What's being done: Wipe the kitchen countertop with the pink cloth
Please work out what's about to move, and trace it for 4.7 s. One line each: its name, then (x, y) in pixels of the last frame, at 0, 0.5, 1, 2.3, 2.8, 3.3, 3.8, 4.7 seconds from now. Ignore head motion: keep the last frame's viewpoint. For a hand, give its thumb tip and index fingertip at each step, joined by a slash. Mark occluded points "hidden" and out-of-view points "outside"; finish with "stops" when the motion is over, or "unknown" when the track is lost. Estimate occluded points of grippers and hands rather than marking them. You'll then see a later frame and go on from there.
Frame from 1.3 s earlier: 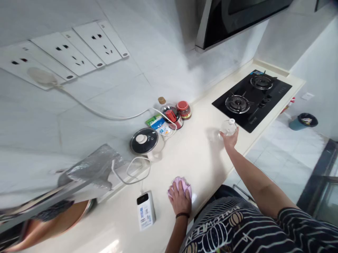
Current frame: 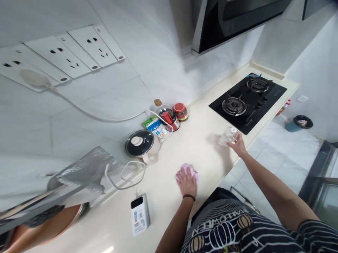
pink cloth: (187, 174) (197, 156) (188, 138) (174, 172) (170, 149) (162, 166) (167, 177) (180, 182)
left hand: (193, 176)/(188, 168) (200, 159)/(199, 151) (193, 139)/(189, 134) (177, 173)/(172, 167) (175, 150)/(170, 145) (165, 165)/(157, 163) (170, 177)/(164, 172) (185, 184)/(179, 175)
right hand: (227, 142)/(233, 130) (237, 161)/(239, 150) (238, 164)/(236, 153) (238, 164)/(236, 152) (228, 170)/(225, 157) stops

